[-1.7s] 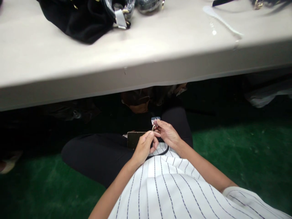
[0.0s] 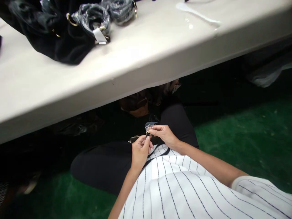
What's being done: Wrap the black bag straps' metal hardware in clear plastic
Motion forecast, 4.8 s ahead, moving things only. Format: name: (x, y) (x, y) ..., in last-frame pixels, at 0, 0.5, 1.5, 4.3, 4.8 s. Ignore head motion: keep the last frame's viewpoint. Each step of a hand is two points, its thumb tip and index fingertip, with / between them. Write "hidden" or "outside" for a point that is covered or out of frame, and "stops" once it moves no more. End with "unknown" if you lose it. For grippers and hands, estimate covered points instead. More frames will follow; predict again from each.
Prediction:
black strap with gold hardware: (153, 151) (150, 153) (154, 151) hidden (140, 138)
clear plastic sleeve: (151, 126) (154, 127) (149, 127) hidden (138, 126)
left hand: (151, 136)/(152, 138) (149, 137)/(148, 133) (150, 139)/(151, 140) unknown
right hand: (150, 131)/(148, 131) (150, 137)/(149, 139) (149, 133)/(148, 141) unknown

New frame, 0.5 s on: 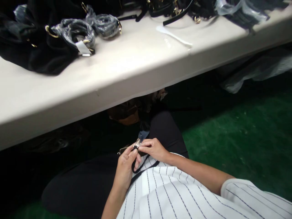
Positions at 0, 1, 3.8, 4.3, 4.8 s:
black strap with gold hardware: (139, 165) (143, 162) hidden (128, 150) (128, 148)
clear plastic sleeve: (143, 136) (137, 138) hidden (125, 138) (132, 135)
left hand: (137, 148)/(137, 143) (138, 150)/(140, 151) unknown

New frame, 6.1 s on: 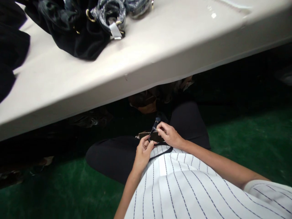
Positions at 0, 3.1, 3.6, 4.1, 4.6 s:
black strap with gold hardware: (152, 135) hidden hidden (159, 133) (152, 140)
clear plastic sleeve: (156, 125) hidden hidden hidden (161, 122)

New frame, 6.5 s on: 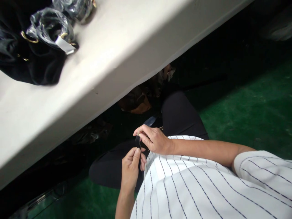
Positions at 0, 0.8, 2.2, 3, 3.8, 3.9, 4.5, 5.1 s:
black strap with gold hardware: (138, 143) (138, 141) (138, 141) (143, 146) (136, 148) (134, 148) (137, 149) (139, 152)
clear plastic sleeve: (149, 122) (141, 126) (140, 132) (143, 136) (139, 127) (139, 126) (137, 140) (139, 140)
left hand: (140, 149)/(144, 153) (140, 143)/(143, 147) (139, 140)/(138, 140) (145, 152)/(141, 157) (136, 153)/(138, 155) (134, 153)/(136, 156) (138, 154)/(139, 158) (140, 157)/(141, 159)
right hand: (141, 135)/(136, 134) (142, 135)/(142, 137) (142, 140)/(142, 141) (138, 129)/(134, 137) (131, 128)/(131, 137) (131, 129)/(131, 139) (137, 145)/(139, 138) (136, 146)/(140, 140)

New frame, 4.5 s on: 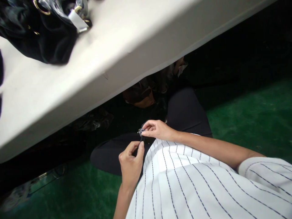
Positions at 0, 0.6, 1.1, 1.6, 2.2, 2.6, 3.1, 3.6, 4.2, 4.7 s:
clear plastic sleeve: (141, 130) (143, 131) (147, 127) (147, 120) (146, 122) (146, 121) (145, 122) (147, 124) (146, 121) (148, 122)
left hand: (142, 144)/(142, 148) (144, 147)/(145, 149) (144, 147)/(145, 149) (144, 149)/(145, 148) (144, 145)/(145, 144) (140, 150)/(142, 150) (141, 148)/(143, 140) (142, 140)/(142, 139) (145, 139)/(142, 139) (145, 150)/(144, 144)
right hand: (141, 135)/(143, 129) (140, 136)/(144, 132) (147, 135)/(147, 136) (147, 135)/(147, 136) (146, 137)/(146, 140) (145, 134)/(145, 136) (147, 130)/(145, 130) (146, 136)/(146, 141) (146, 135)/(145, 138) (149, 131)/(147, 133)

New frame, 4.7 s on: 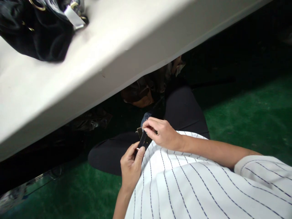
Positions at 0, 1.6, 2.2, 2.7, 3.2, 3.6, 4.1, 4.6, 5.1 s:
clear plastic sleeve: (146, 120) (141, 127) (143, 120) (143, 120) (139, 122) (136, 128) (139, 125) (140, 127) (138, 128)
right hand: (146, 129)/(144, 132) (139, 130)/(133, 138) (139, 127)/(138, 134) (140, 130)/(146, 139) (142, 133)/(140, 126) (142, 136)/(137, 135) (146, 131)/(145, 131) (147, 138)/(145, 139) (144, 141)/(143, 137)

